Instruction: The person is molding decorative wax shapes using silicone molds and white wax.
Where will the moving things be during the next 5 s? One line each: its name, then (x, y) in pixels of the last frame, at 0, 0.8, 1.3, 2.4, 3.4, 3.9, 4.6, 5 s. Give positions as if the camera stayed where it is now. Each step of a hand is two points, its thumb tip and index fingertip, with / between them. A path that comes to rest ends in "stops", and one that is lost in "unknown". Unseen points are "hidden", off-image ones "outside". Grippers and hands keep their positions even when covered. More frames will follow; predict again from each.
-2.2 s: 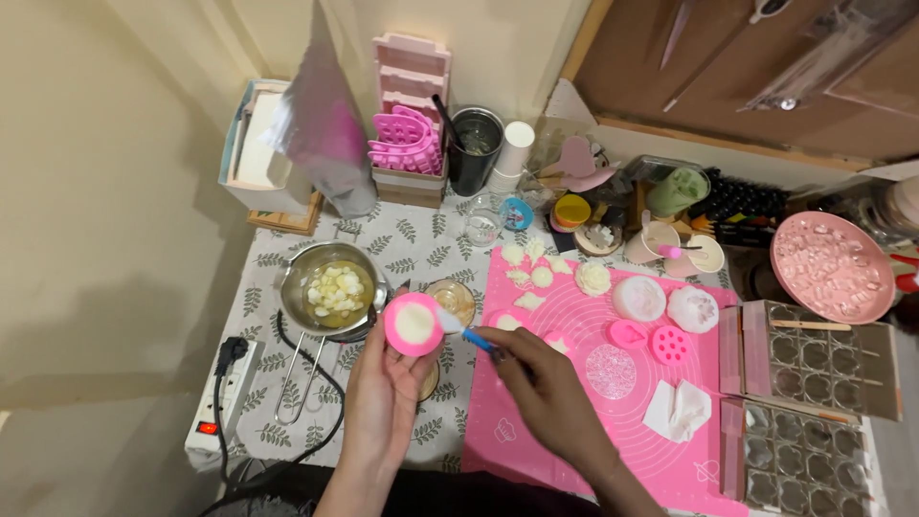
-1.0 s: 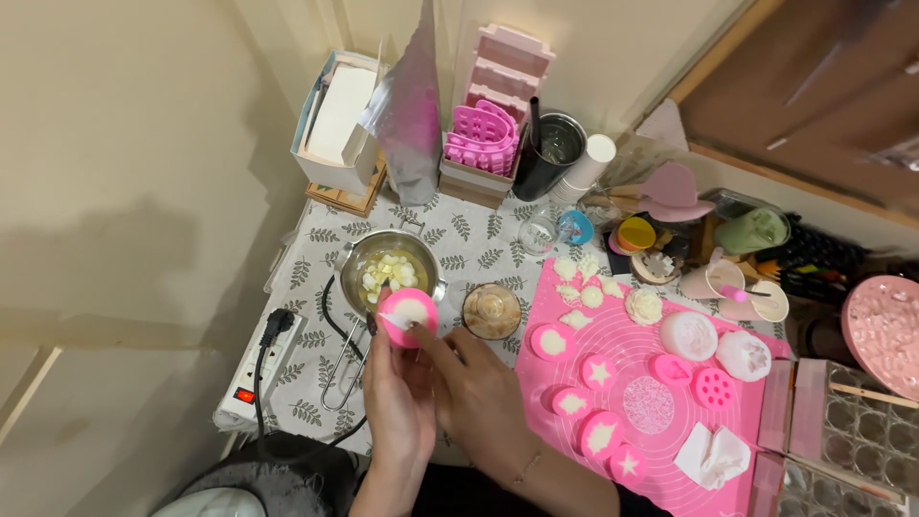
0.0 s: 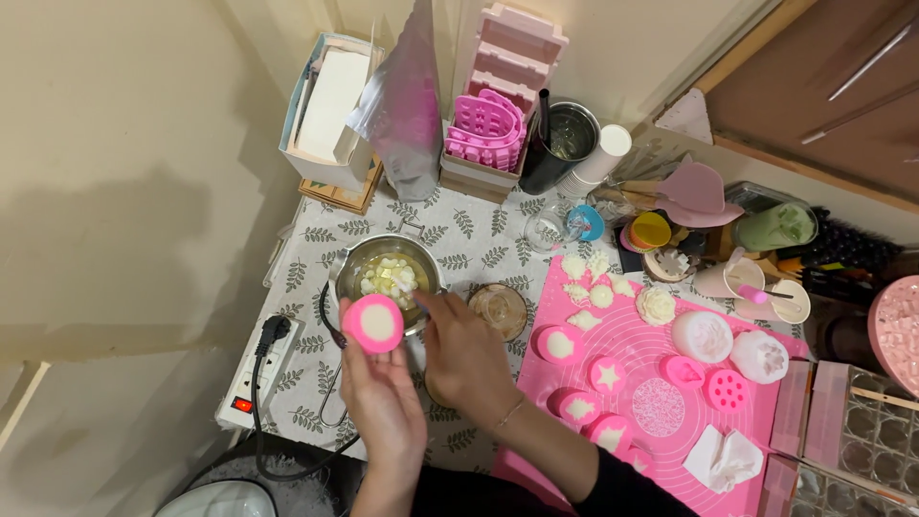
round pink silicone flower mold: (375, 323) (341, 334) (339, 332) (449, 335) (576, 419) (576, 443) (570, 465) (555, 450)
blue-handled craft knife: (412, 297) (416, 299) (418, 300) hidden (563, 353) stops
white wax flower: (376, 322) (341, 333) (339, 331) (447, 333) (574, 418) (576, 443) (571, 462) (552, 448)
left hand: (347, 338)/(351, 302) (307, 348)/(319, 313) (303, 349)/(316, 312) (412, 328)/(433, 326) (551, 404)/(554, 395) (553, 421)/(547, 411) (563, 431)/(555, 424) (528, 411)/(526, 416)
right hand: (432, 326)/(419, 294) (427, 325)/(405, 288) (438, 337)/(391, 302) (507, 321)/(511, 307) (613, 417)/(588, 406) (606, 422)/(581, 421) (595, 428)/(590, 453) (568, 462)/(549, 422)

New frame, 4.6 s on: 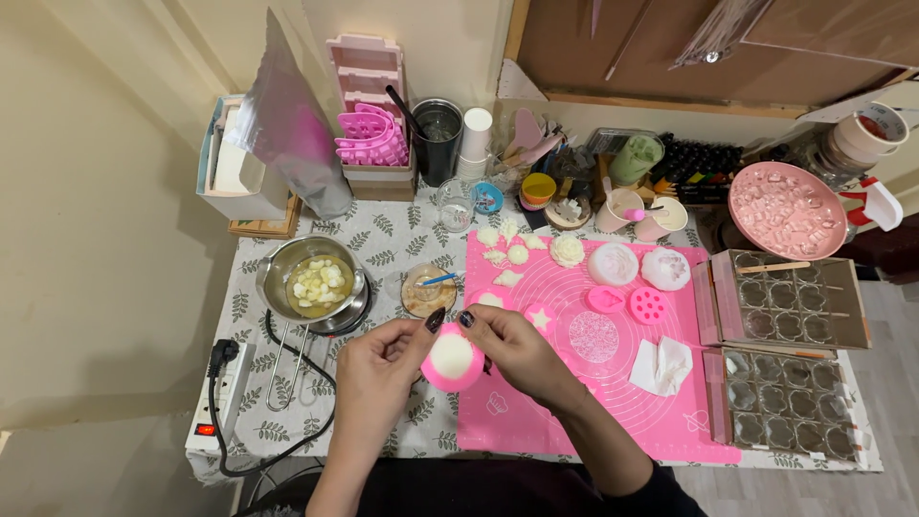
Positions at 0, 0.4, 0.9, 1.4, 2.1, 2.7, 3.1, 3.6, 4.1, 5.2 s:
round pink silicone flower mold: (451, 358) (440, 353) (447, 339) (443, 335) (442, 337) (438, 342) (428, 338) (429, 317) (444, 329) (455, 315)
white wax flower: (451, 355) (438, 352) (444, 339) (442, 335) (441, 337) (437, 342) (427, 338) (427, 317) (442, 329) (453, 314)
left hand: (431, 328)/(433, 331) (410, 327)/(416, 336) (428, 330)/(429, 326) (417, 325)/(427, 322) (421, 327)/(425, 315) (409, 328)/(410, 313) (414, 318)/(411, 317) (397, 314)/(412, 310) (417, 306)/(429, 318) (427, 305)/(446, 318)
right hand: (464, 323)/(470, 347) (445, 353)/(434, 334) (449, 354)/(436, 329) (453, 344)/(437, 322) (449, 332)/(432, 316) (448, 341)/(436, 326) (439, 332)/(424, 318) (442, 326)/(427, 313) (456, 334)/(439, 317) (471, 314)/(454, 304)

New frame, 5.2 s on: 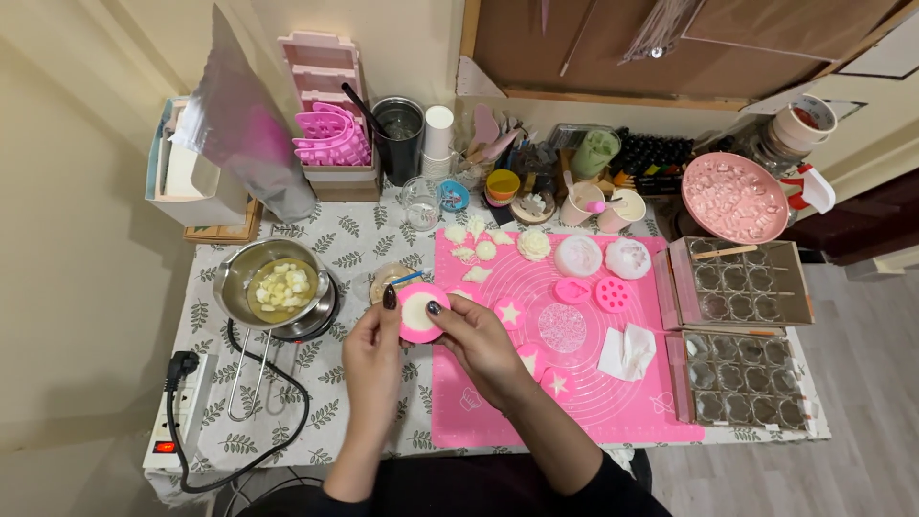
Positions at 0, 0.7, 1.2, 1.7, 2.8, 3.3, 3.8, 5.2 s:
round pink silicone flower mold: (421, 313) (423, 323) (432, 327) (438, 326) (412, 347) (414, 365) (419, 374) (432, 345)
white wax flower: (419, 312) (422, 322) (432, 326) (438, 322) (412, 345) (418, 361) (427, 370) (481, 296)
left hand: (393, 304)/(413, 317) (387, 311)/(411, 310) (396, 312)/(423, 319) (406, 319)/(423, 320) (385, 321)/(407, 330) (398, 326)/(416, 345) (410, 332)/(428, 347) (414, 321)/(421, 331)
right hand: (436, 310)/(419, 302) (450, 315)/(432, 314) (460, 313)/(440, 312) (468, 315)/(445, 311) (436, 363)/(430, 308) (436, 381)/(411, 343) (438, 391)/(415, 348) (474, 326)/(474, 272)

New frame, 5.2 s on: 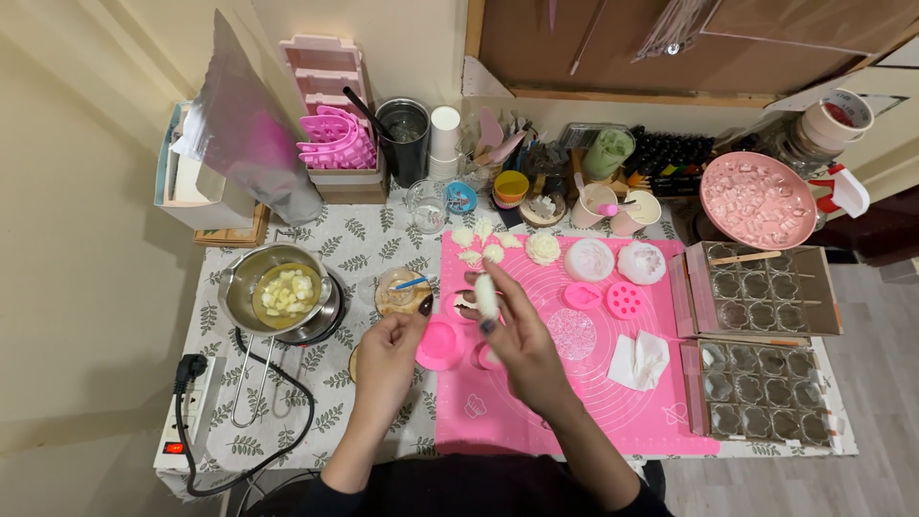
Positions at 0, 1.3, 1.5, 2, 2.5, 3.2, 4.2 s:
round pink silicone flower mold: (438, 345) (417, 314) (422, 309) (418, 306) (420, 304) (431, 303) (445, 291)
white wax flower: (487, 297) (489, 310) (490, 311) (487, 308) (482, 307) (515, 281) (515, 274)
left hand: (420, 320)/(428, 330) (382, 300)/(398, 307) (386, 300)/(399, 303) (379, 300)/(389, 306) (397, 314)/(388, 309) (407, 307)/(402, 305) (413, 287)/(417, 282)
right hand: (479, 328)/(480, 273) (519, 313)/(476, 298) (521, 312)/(480, 305) (519, 311)/(496, 319) (511, 311)/(482, 303) (531, 287)/(522, 279) (515, 279)/(524, 266)

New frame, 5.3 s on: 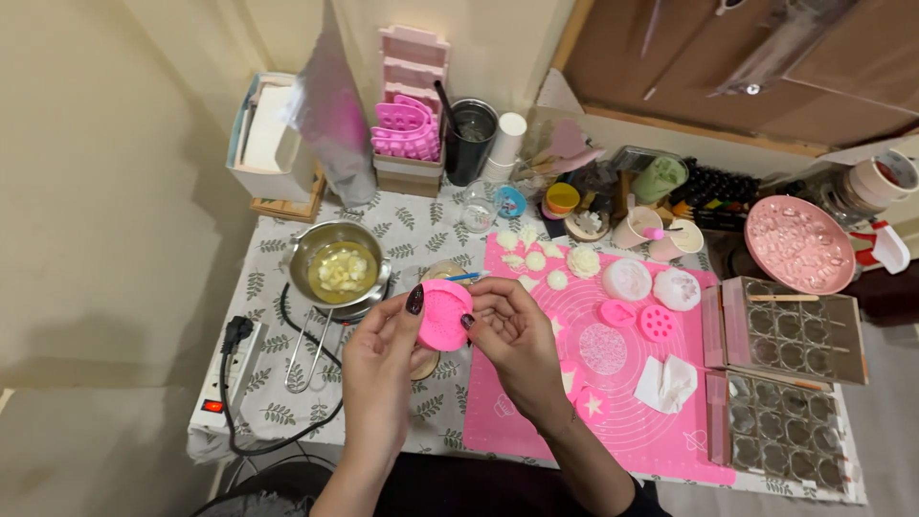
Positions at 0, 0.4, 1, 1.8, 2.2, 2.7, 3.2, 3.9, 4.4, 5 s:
round pink silicone flower mold: (444, 314) (390, 321) (336, 288) (334, 254) (327, 253) (267, 267) (263, 276) (389, 316) (569, 364) (645, 361)
left hand: (411, 308)/(420, 297) (364, 309)/(376, 299) (320, 282)/(331, 271) (324, 248)/(330, 242) (305, 241)/(319, 238) (232, 264)/(251, 260) (229, 276)/(251, 271) (357, 310)/(374, 301) (535, 349)/(540, 351) (555, 361)/(555, 360)
right hand: (467, 321)/(470, 289) (423, 326)/(423, 294) (381, 296)/(378, 270) (371, 265)/(360, 253) (362, 264)/(354, 253) (338, 248)/(335, 245) (342, 253)/(342, 246) (443, 304)/(432, 295) (575, 382)/(574, 371) (646, 373)/(649, 371)

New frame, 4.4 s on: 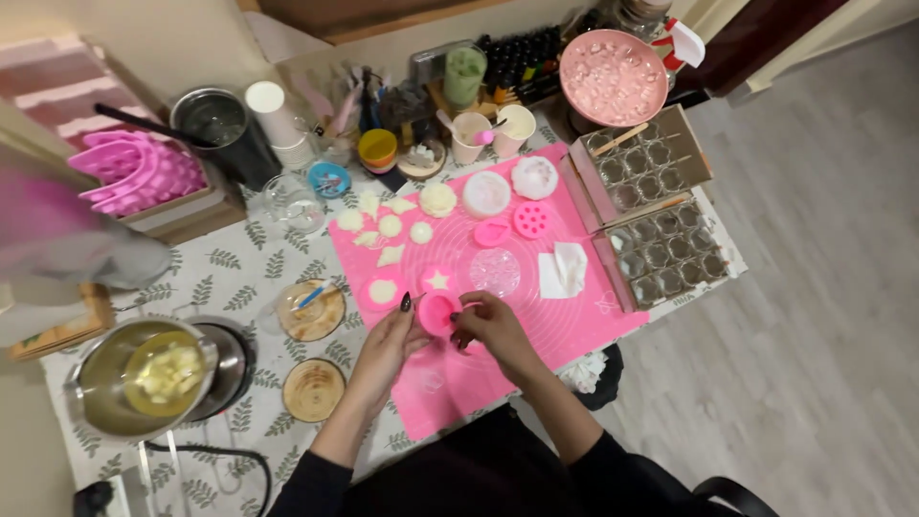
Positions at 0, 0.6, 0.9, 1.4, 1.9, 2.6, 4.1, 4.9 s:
round pink silicone flower mold: (438, 313) (516, 248) (525, 240) stops
white tissue: (561, 270) (561, 270) (561, 262) (497, 315) (460, 335) (403, 348) (401, 345) hidden
pink silicone starfish mold with wax: (504, 313) (504, 313) (504, 313) (504, 313) (504, 313) (504, 313) (482, 295) (347, 349)
left hand: (406, 315)/(418, 307) (436, 307)/(440, 302) (444, 305)/(444, 298) (486, 311)/(505, 315) (451, 343)/(445, 326) (398, 344)/(402, 333) (457, 318)/(449, 294) (313, 370)/(298, 339)
right hand: (459, 318)/(456, 306) (528, 251)/(531, 247) (568, 268)/(574, 242) (519, 320)/(498, 303) (470, 343)/(465, 332) (459, 345)/(429, 303) (484, 326)/(485, 268) (368, 335)/(354, 316)

